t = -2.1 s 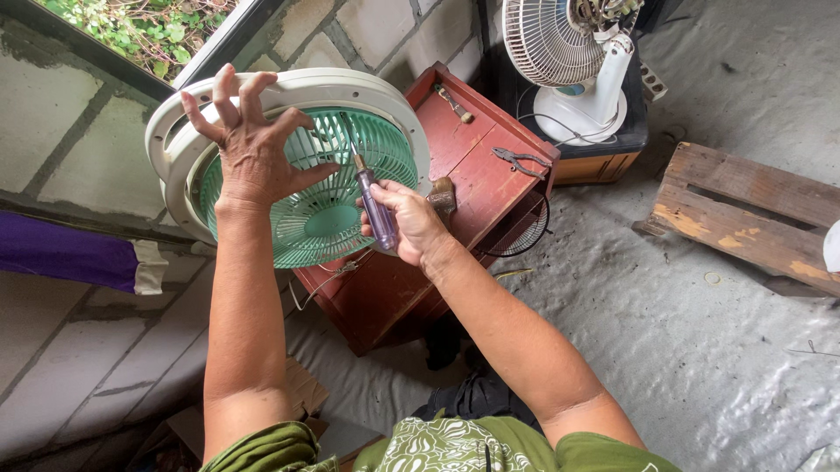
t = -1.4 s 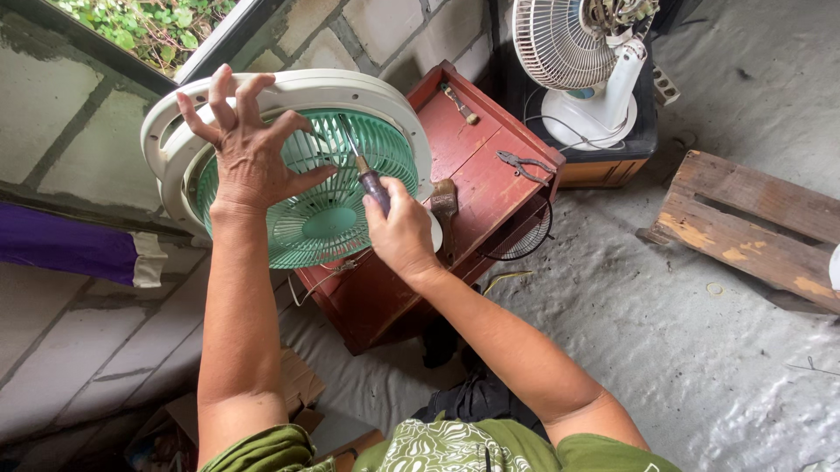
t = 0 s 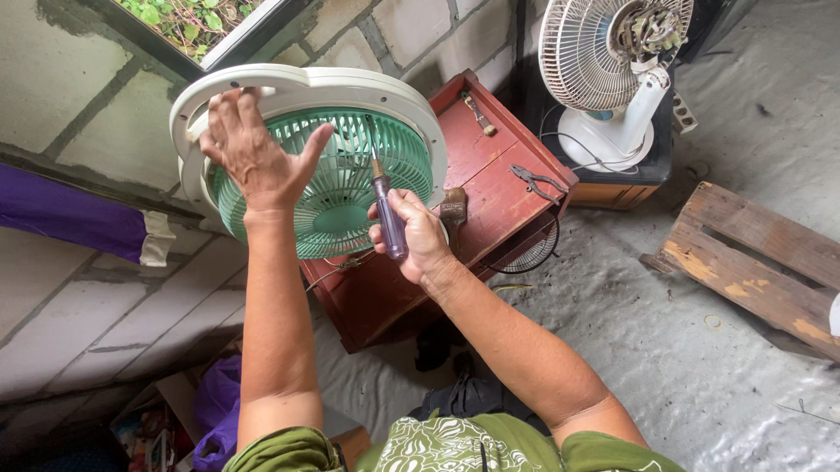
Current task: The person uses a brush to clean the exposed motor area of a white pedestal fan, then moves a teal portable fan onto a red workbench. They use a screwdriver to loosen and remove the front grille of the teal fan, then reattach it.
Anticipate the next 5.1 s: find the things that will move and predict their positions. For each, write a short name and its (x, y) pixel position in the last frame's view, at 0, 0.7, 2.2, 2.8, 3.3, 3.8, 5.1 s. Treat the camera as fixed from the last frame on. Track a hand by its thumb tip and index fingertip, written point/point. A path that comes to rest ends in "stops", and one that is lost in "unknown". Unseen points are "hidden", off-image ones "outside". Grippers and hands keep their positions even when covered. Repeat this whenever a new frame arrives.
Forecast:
white portable fan with teal grille: (318, 163) (326, 144) (328, 158) (324, 159) (327, 163) (326, 164) (329, 157)
purple-handled screwdriver: (381, 185) (387, 155) (387, 180) (382, 181) (384, 186) (381, 182) (447, 133)
left hand: (334, 127)/(251, 88) (332, 96)/(272, 64) (323, 119)/(273, 79) (320, 117)/(268, 80) (318, 125)/(271, 83) (316, 123)/(269, 81) (317, 119)/(254, 99)
right hand: (397, 191)/(388, 202) (384, 168)/(384, 172) (371, 194)/(391, 183) (381, 187)/(386, 185) (397, 186)/(371, 198) (389, 189)/(378, 198) (421, 171)/(441, 157)

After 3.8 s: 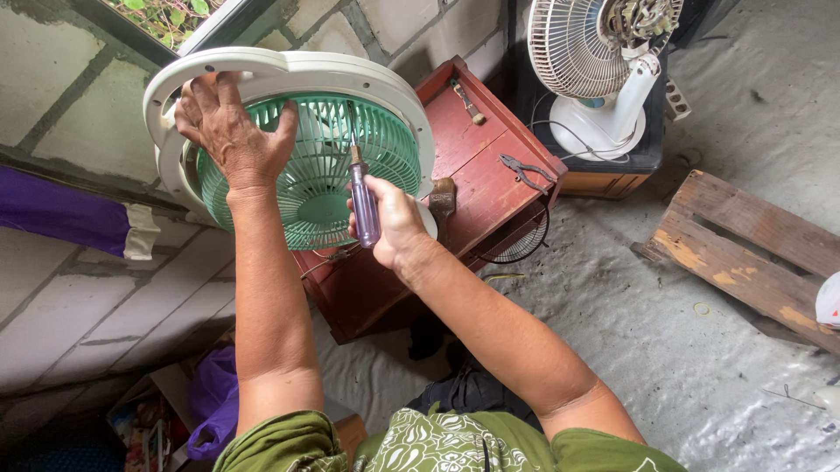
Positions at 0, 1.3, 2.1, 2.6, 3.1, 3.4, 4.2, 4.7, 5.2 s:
white portable fan with teal grille: (302, 152) (304, 145) (312, 137) (294, 136) (312, 152) (310, 146) (325, 139) (330, 124) (359, 141)
purple-handled screwdriver: (358, 172) (425, 122) (404, 105) (431, 73) (431, 85) (442, 80) (462, 84) (479, 93) (500, 124)
left hand: (290, 110)/(238, 65) (291, 105)/(223, 84) (320, 141)/(254, 121) (281, 196)/(204, 202) (285, 229)/(230, 226) (286, 231)/(230, 217) (281, 227)/(240, 212) (263, 200)/(217, 172) (269, 142)/(247, 128)
right hand: (366, 179)/(356, 188) (399, 161)/(420, 146) (389, 148)/(404, 121) (401, 119)/(424, 85) (414, 111)/(427, 88) (420, 103)/(438, 77) (435, 97)/(444, 71) (454, 98)/(460, 81) (477, 123)/(481, 122)

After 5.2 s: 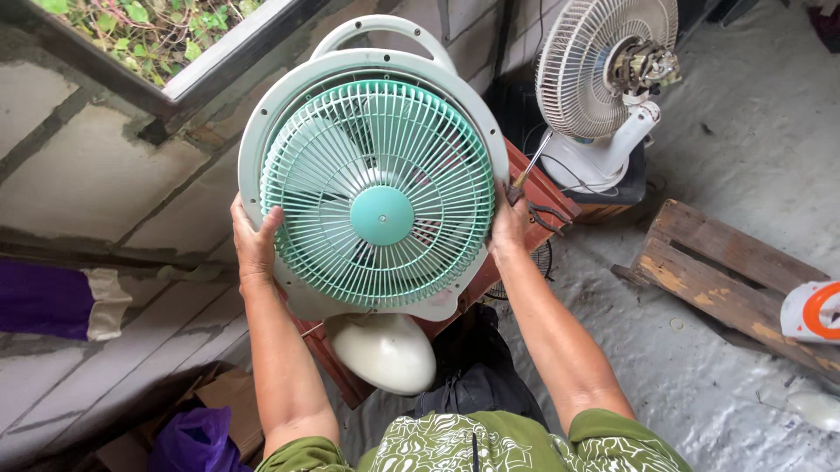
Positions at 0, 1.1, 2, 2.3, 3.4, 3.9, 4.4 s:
white portable fan with teal grille: (377, 199) (415, 198) (402, 214) (403, 210) (427, 204) (421, 194) (419, 197)
purple-handled screwdriver: (521, 178) (525, 206) (506, 237) (515, 233) (546, 157) (511, 146) (500, 144)
left hand: (280, 207)/(246, 186) (347, 153)/(321, 159) (393, 230)/(347, 203) (399, 238)/(354, 211) (502, 227)/(462, 204) (488, 219)/(434, 233) (479, 225)/(434, 262)
right hand: (500, 178)/(498, 174) (503, 207)/(511, 207) (488, 227)/(494, 232) (496, 232)/(504, 237) (551, 180)/(558, 165) (506, 161)/(510, 154) (490, 162)/(496, 153)

